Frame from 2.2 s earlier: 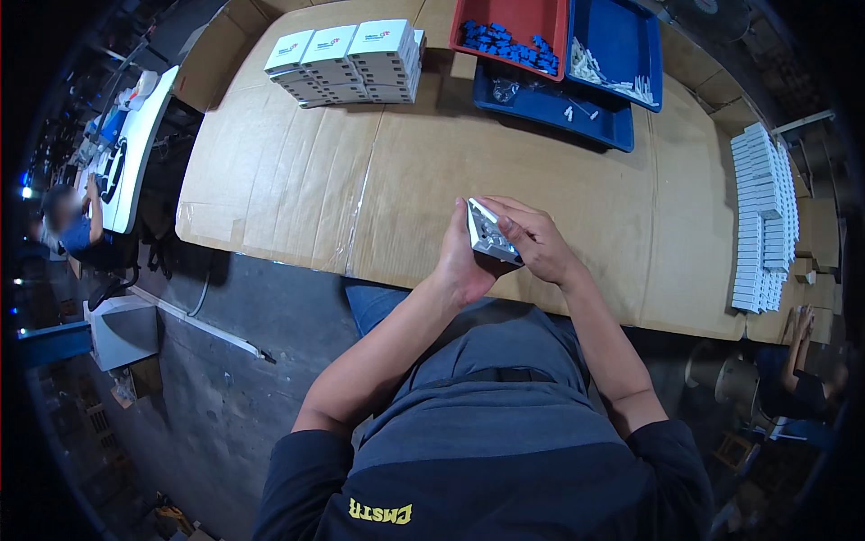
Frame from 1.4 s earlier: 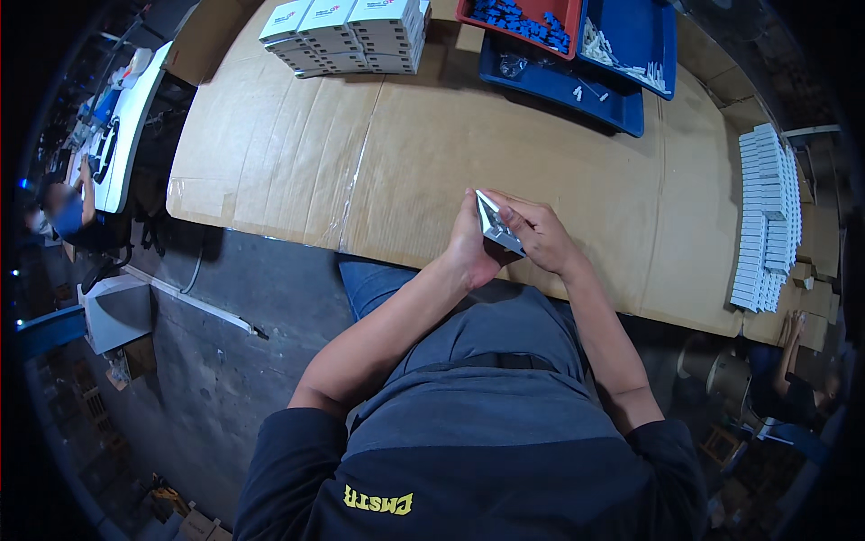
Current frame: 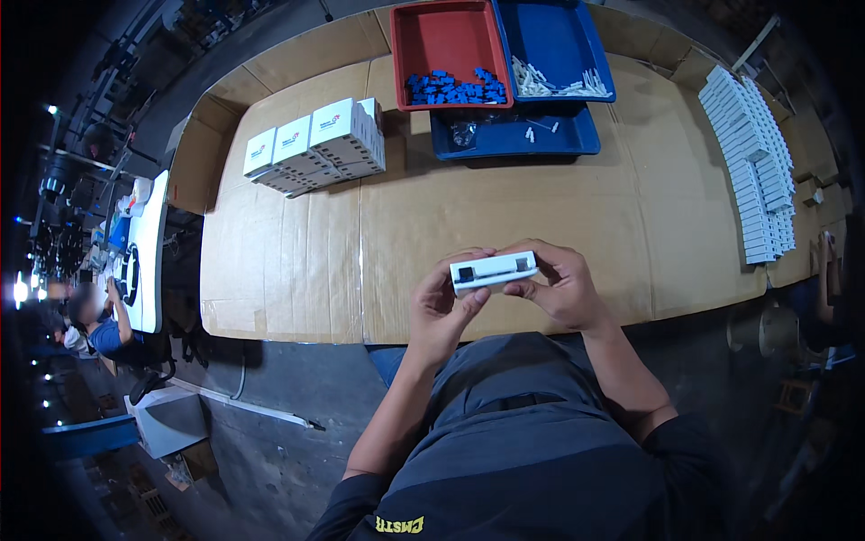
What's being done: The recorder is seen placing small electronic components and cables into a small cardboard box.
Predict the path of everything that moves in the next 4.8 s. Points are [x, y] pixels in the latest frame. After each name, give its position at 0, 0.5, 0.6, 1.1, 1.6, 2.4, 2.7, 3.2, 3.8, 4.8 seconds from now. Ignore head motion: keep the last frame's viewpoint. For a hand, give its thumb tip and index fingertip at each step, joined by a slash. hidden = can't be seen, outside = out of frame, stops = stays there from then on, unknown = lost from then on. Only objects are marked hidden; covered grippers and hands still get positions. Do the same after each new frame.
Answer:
white plastic fiber outlet box: [493, 270] [495, 305] [495, 306] [500, 290] [480, 304] [493, 263] [481, 279] [508, 253] [502, 254] [514, 286]
left hand: [490, 292]/[481, 256] [491, 328]/[485, 292] [491, 328]/[485, 293] [490, 318]/[478, 273] [494, 322]/[473, 287] [487, 287]/[473, 261] [489, 298]/[476, 268] [489, 285]/[469, 250] [492, 280]/[476, 248] [455, 272]/[495, 250]
right hand: [503, 293]/[502, 261] [507, 326]/[506, 285] [507, 328]/[506, 288] [510, 312]/[512, 274] [508, 313]/[509, 274] [511, 284]/[513, 251] [513, 294]/[502, 259] [526, 276]/[533, 229] [515, 270]/[514, 244] [527, 297]/[519, 247]

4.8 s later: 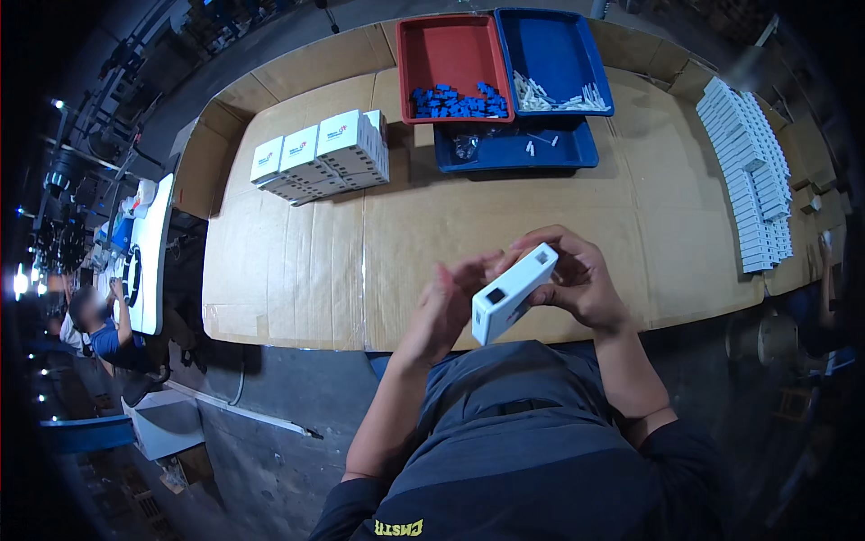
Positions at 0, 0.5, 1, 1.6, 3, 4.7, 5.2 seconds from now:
white plastic fiber outlet box: [512, 292] [483, 249] [578, 248] [745, 298] [775, 225] hidden hidden
left hand: [456, 278]/[495, 258] [495, 273]/[472, 256] [538, 311]/[538, 282] [650, 325]/[660, 309] [667, 328]/[669, 300] [392, 233]/[381, 241] [393, 236]/[384, 242]
right hand: [525, 303]/[517, 254] [507, 270]/[516, 238] [583, 262]/[585, 244] [750, 311]/[747, 306] [795, 204]/[783, 217] [430, 97]/[427, 88] [338, 140]/[343, 121]

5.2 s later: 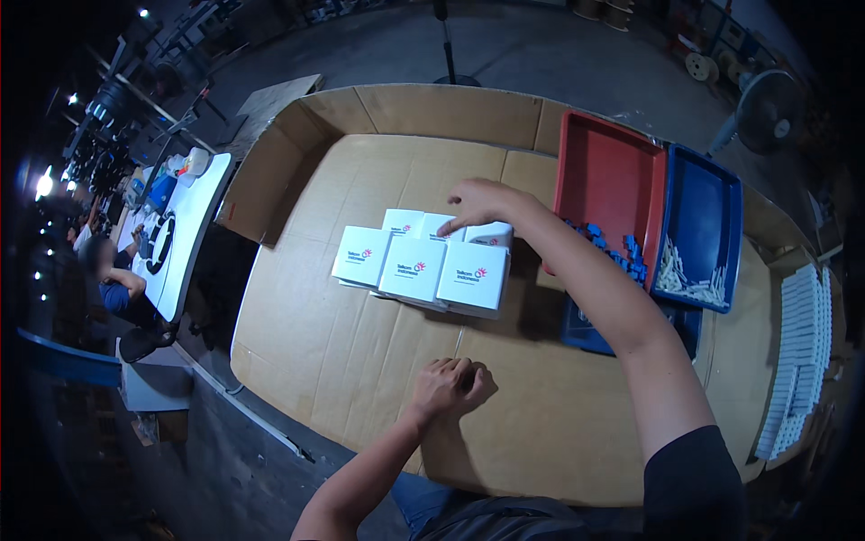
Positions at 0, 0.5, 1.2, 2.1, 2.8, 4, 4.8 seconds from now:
white plastic fiber outlet box: [443, 226] [460, 173] [604, 478] outside outside outside outside
left hand: [478, 373]/[466, 373] [479, 371]/[466, 370] [506, 372]/[514, 367] outside/[552, 488] [532, 527]/[554, 521] [522, 522]/[552, 501] outside/[581, 532]
right hand: [447, 234]/[455, 203] [475, 186]/[480, 163] [612, 427]/[623, 390] outside/[573, 510] outside/[547, 531] outside/[546, 518] outside

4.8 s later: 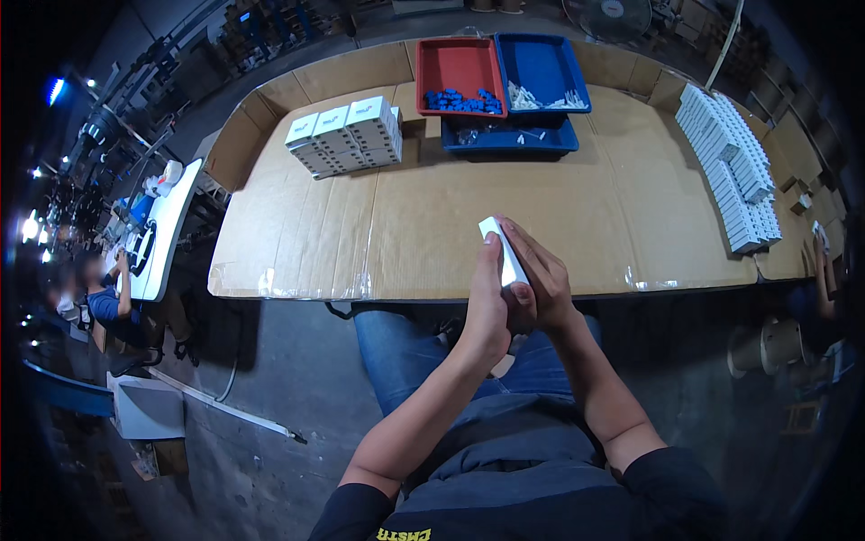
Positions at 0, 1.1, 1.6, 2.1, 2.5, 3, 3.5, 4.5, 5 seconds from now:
white plastic fiber outlet box: [504, 254] [486, 256] [482, 255] [483, 270] [480, 279] [472, 261] [496, 288] [469, 272] [468, 277]
left hand: [489, 236]/[514, 243] [486, 260]/[472, 230] [491, 267]/[463, 229] [514, 291]/[469, 233] [492, 295]/[468, 247] [494, 291]/[446, 236] [469, 276]/[508, 275] [458, 270]/[480, 268] [455, 270]/[482, 282]
right hand: [510, 286]/[508, 223] [500, 282]/[493, 241] [503, 280]/[490, 242] [488, 271]/[483, 254] [496, 287]/[482, 264] [490, 279]/[479, 251] [485, 327]/[492, 253] [491, 298]/[485, 265] [488, 297]/[486, 271]

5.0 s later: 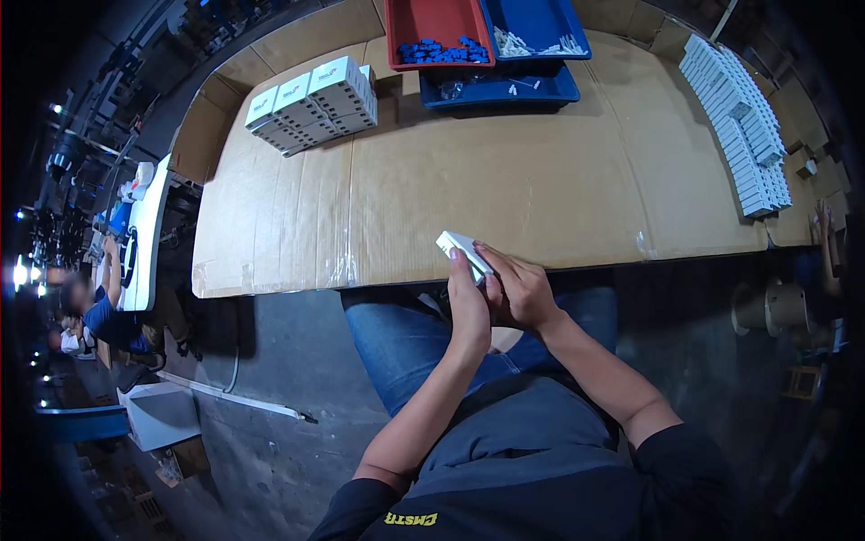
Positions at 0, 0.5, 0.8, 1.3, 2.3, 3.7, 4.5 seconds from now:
white plastic fiber outlet box: [465, 254] [475, 249] [484, 244] [487, 253] [467, 262] [468, 277] [462, 263]
left hand: [449, 248]/[481, 259] [492, 272]/[433, 221] [507, 284]/[458, 221] [509, 295]/[463, 225] [445, 272]/[451, 233] [487, 299]/[452, 241] [438, 272]/[441, 227]
right hand: [489, 276]/[485, 246] [506, 252]/[488, 233] [496, 280]/[492, 228] [509, 280]/[494, 229] [483, 295]/[482, 254] [482, 287]/[467, 261] [486, 316]/[487, 252]

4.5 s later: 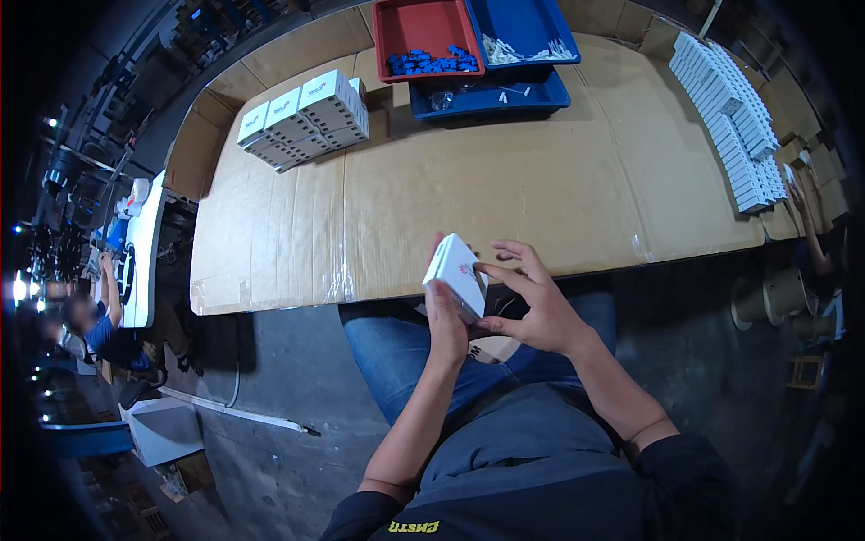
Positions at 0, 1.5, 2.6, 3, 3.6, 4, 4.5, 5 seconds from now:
white plastic fiber outlet box: [457, 276] [501, 285] [472, 273] [512, 303] [489, 275] [499, 275] [478, 284] [509, 290]
left hand: [432, 287]/[435, 241] [523, 305]/[486, 245] [456, 283]/[460, 242] [470, 268]/[523, 266] [470, 271]/[476, 244] [497, 274]/[505, 258] [481, 287]/[467, 252] [504, 308]/[490, 249]
right hand: [482, 328]/[482, 264] [504, 278]/[490, 261] [498, 310]/[496, 254] [502, 349]/[502, 271] [529, 292]/[516, 250] [524, 303]/[517, 270] [514, 307]/[498, 273] [518, 303]/[516, 263]

